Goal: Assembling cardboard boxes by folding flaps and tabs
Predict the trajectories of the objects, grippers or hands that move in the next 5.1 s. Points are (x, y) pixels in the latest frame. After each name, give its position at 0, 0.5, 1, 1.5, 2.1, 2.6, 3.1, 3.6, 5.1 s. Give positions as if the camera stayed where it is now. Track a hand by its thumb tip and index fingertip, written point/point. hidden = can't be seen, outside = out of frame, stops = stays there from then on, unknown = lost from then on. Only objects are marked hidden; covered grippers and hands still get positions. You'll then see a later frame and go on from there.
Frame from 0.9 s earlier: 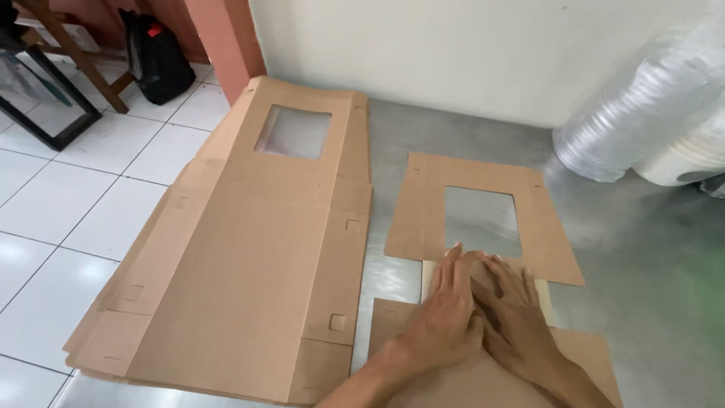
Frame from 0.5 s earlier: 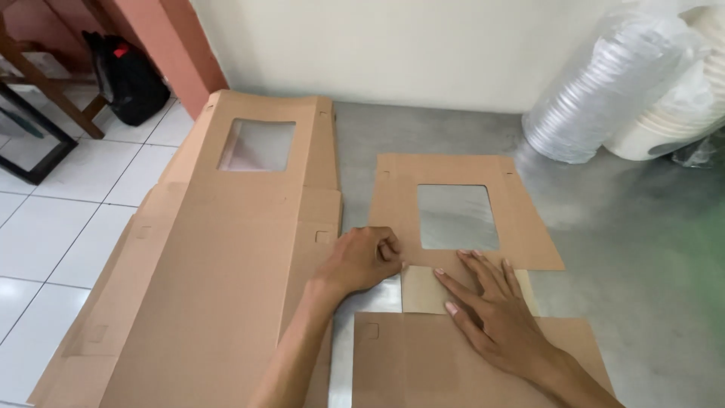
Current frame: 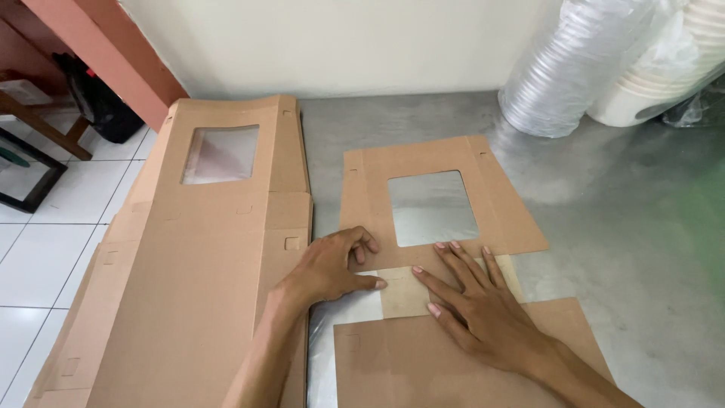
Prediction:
left hand: (383, 285)/(374, 256) (384, 321)/(380, 258) (385, 299)/(380, 256) (379, 268)/(375, 252) (383, 314)/(380, 238) (383, 279)/(378, 260) (381, 273)/(376, 262) (384, 307)/(379, 264) (382, 290)/(368, 278)
right hand: (434, 306)/(414, 268) (435, 306)/(415, 268) (434, 305)/(416, 267) (436, 304)/(416, 268) (435, 304)/(416, 267) (435, 304)/(416, 266) (436, 304)/(417, 266) (436, 304)/(418, 267) (554, 264)/(550, 249)

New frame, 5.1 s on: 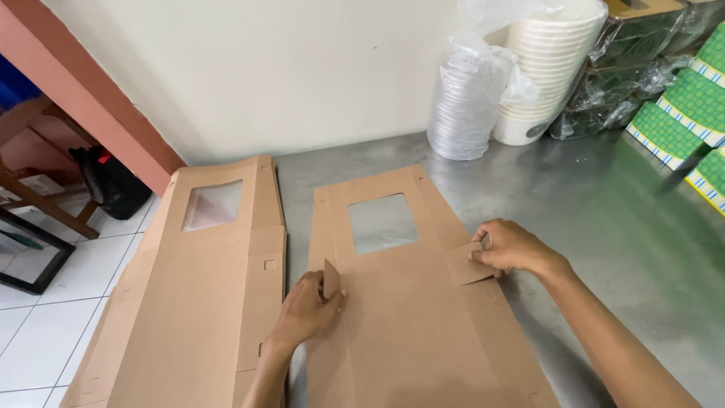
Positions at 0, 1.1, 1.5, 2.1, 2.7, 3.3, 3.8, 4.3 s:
brown cardboard box blank with window: (406, 289) (378, 266) (326, 113) (394, 317) (376, 319) (377, 320) (381, 309) (383, 296)
left hand: (340, 293)/(332, 288) (303, 249)/(300, 229) (246, 197)/(235, 177) (326, 385)/(336, 370) (358, 353)/(376, 353) (410, 376)/(403, 314) (398, 367)/(410, 296) (470, 346)/(405, 293)
right hand: (475, 256)/(474, 246) (452, 222)/(448, 210) (480, 135)/(473, 112) (487, 324)/(470, 319) (461, 344)/(445, 333) (490, 329)/(467, 338) (439, 336)/(422, 284) (473, 253)/(466, 261)

